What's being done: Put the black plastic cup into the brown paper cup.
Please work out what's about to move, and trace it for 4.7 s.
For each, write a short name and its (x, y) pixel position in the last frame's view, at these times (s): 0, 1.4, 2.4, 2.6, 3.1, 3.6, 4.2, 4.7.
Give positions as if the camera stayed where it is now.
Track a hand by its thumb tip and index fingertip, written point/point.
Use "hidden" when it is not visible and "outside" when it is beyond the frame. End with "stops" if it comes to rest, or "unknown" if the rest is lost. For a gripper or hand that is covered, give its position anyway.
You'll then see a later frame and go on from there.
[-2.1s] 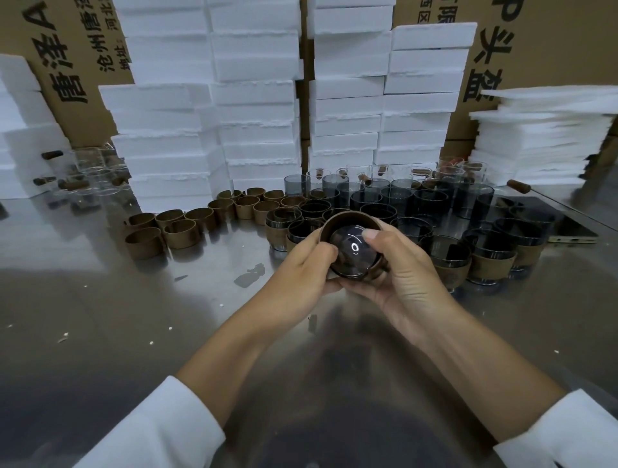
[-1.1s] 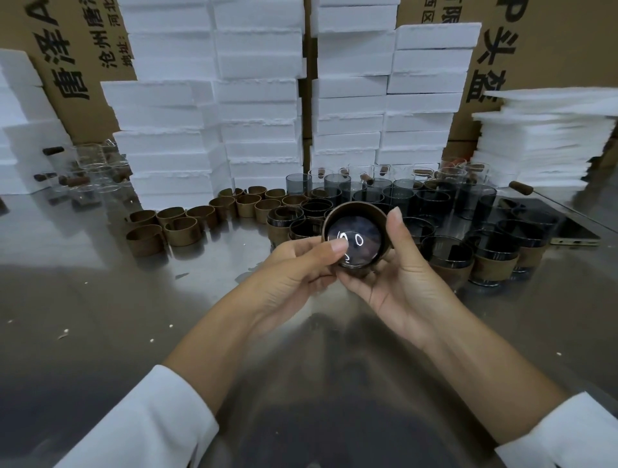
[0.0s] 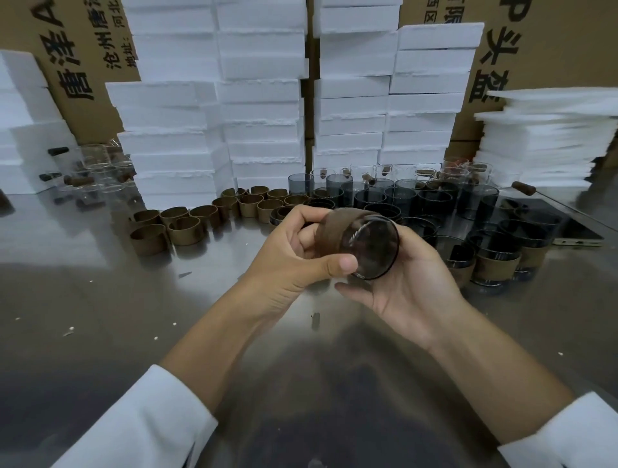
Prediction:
dark translucent cup: (361, 244) (293, 264) (284, 227) stops
brown paper cup sleeve: (333, 234) (296, 279) (278, 238) stops
dark translucent cup: (369, 199) (369, 199) (369, 199) (369, 199) (366, 200) (359, 193) (326, 230) (343, 251)
left hand: (363, 273)/(342, 223) (288, 274)/(283, 244) (282, 243)/(276, 226) (274, 241)/(280, 232) (282, 239)/(288, 228) (281, 234)/(282, 219) (301, 207)/(315, 207) (323, 232)/(343, 228)
right hand: (375, 221)/(342, 225) (339, 267)/(343, 240) (355, 255)/(352, 234) (367, 206)/(360, 191) (367, 202)/(373, 197) (361, 177)/(359, 182) (326, 212)/(328, 196) (320, 268)/(329, 242)

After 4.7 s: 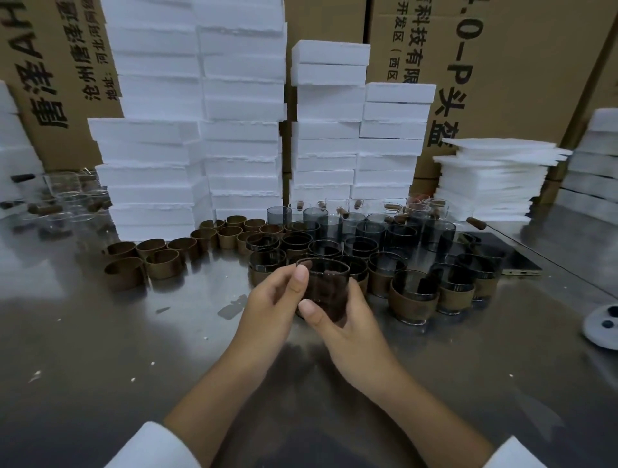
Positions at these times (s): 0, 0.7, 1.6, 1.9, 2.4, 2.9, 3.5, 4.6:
dark translucent cup: (323, 287) (340, 285) (323, 296) (331, 293) (341, 286) (321, 295) (342, 287) (320, 284)
left hand: (305, 271)/(322, 265) (326, 294)/(332, 260) (316, 280)/(332, 256) (331, 289)/(345, 268) (311, 283)/(327, 261) (303, 268)/(327, 249) (315, 281)/(329, 259) (339, 301)/(317, 256)
right hand: (302, 304)/(309, 278) (314, 291)/(332, 270) (295, 312)/(317, 273) (301, 305)/(324, 272) (312, 292)/(344, 265) (291, 310)/(312, 271) (314, 290)/(338, 268) (340, 280)/(319, 286)

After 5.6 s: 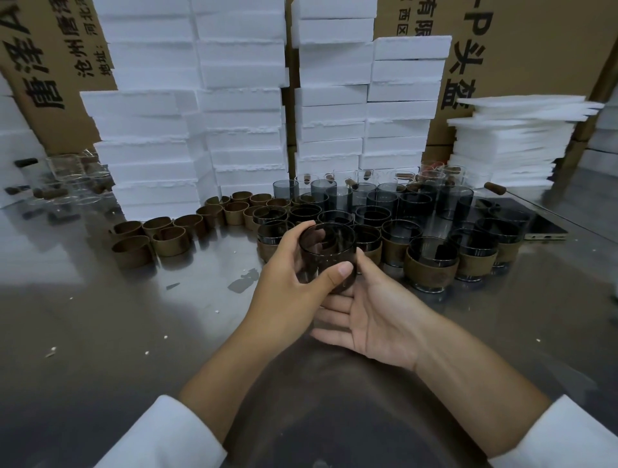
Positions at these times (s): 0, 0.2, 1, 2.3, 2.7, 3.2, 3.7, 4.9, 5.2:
dark translucent cup: (328, 254) (327, 255) (334, 248) (331, 251) (327, 257) (329, 257) (329, 246) (330, 240) (328, 237)
left hand: (349, 269)/(329, 223) (349, 272)/(328, 226) (360, 263)/(333, 221) (348, 262)/(324, 221) (342, 247)/(328, 240) (330, 250)/(327, 244) (315, 234)/(344, 238) (318, 236)/(335, 225) (316, 224)/(337, 226)
right hand: (354, 246)/(304, 277) (351, 250)/(309, 287) (360, 242)/(312, 245) (353, 244)/(322, 254) (345, 234)/(314, 242) (339, 241)/(320, 241) (352, 232)/(326, 229) (360, 230)/(335, 225) (360, 229)/(329, 227)

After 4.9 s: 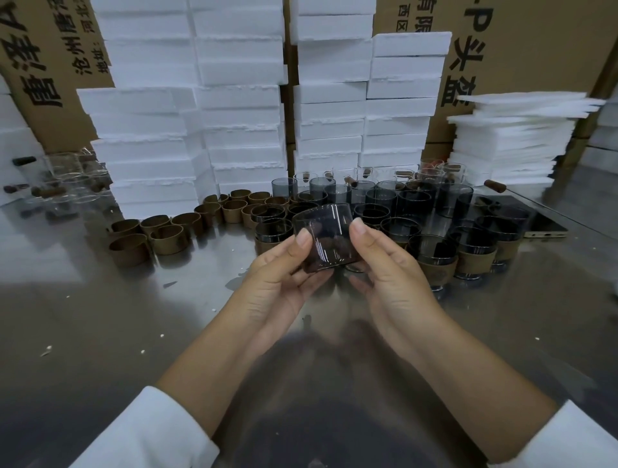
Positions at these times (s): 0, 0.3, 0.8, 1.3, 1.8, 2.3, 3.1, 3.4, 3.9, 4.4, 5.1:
dark translucent cup: (327, 237) (325, 235) (338, 239) (336, 239) (339, 237) (330, 240) (327, 239) (343, 229) (339, 230) (335, 239) (354, 242)
brown paper cup sleeve: (168, 239) (168, 239) (168, 239) (168, 239) (168, 239) (168, 239) (168, 239) (168, 239) (173, 235) (250, 217) (352, 219)
left hand: (314, 233)/(333, 223) (312, 222)/(334, 223) (316, 239)/(327, 235) (322, 243)/(333, 231) (316, 241)/(318, 229) (312, 232)/(323, 224) (313, 234)/(331, 258) (243, 233)/(247, 230) (176, 243)/(162, 236) (258, 200)/(255, 222) (340, 217)/(346, 198)
right hand: (357, 228)/(332, 222) (357, 226)/(327, 225) (353, 232)/(328, 228) (357, 233)/(348, 215) (358, 225)/(328, 230) (354, 234)/(339, 231) (326, 250)/(331, 230) (352, 237)/(333, 241) (353, 234)/(331, 243) (339, 241)/(334, 238) (367, 225)/(343, 231)

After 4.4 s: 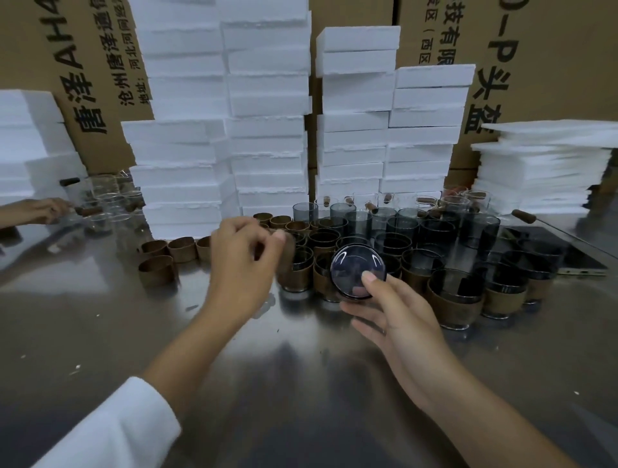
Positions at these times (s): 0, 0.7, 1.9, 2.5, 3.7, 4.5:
dark translucent cup: (355, 273) (375, 277) (377, 284) (374, 279) (360, 270) (361, 268)
brown paper cup sleeve: (273, 251) (374, 260) (382, 261) (377, 250) (362, 243) (360, 292)
left hand: (281, 231)/(277, 254) (361, 253)/(368, 233) (370, 263)/(377, 255) (349, 264)/(382, 259) (354, 275)/(371, 263) (344, 278)/(359, 262)
right hand: (360, 275)/(354, 271) (388, 260)/(364, 266) (387, 271)/(375, 267) (383, 269)/(369, 259) (400, 254)/(349, 263) (387, 257)/(357, 265)

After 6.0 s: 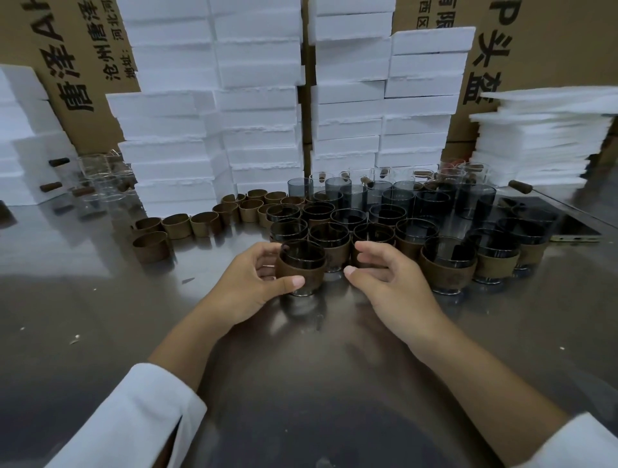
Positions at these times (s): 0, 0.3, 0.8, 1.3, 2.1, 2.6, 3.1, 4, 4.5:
dark translucent cup: (301, 265) (292, 258) (303, 247) (311, 229) (311, 229) (311, 229) (311, 229) (311, 229) hidden
brown paper cup sleeve: (301, 277) (293, 269) (306, 261) (317, 254) (317, 254) (317, 254) hidden hidden hidden
dark translucent cup: (406, 197) (406, 197) (406, 197) (406, 197) (401, 195) (358, 196) (351, 248) (371, 250) (366, 249)
left hand: (302, 284)/(292, 249) (297, 269)/(276, 238) (305, 257)/(283, 234) (301, 252)/(298, 244) (300, 254)/(305, 246) (297, 234)/(300, 229) (329, 240)/(334, 237) (368, 264)/(372, 217) (344, 239)/(355, 211)
right hand: (345, 263)/(350, 236) (343, 266)/(350, 238) (338, 266)/(343, 240) (400, 174)/(391, 168) (403, 204)/(408, 196) (363, 201)/(364, 196) (339, 259)/(359, 206) (348, 259)/(368, 223) (352, 262)/(367, 222)

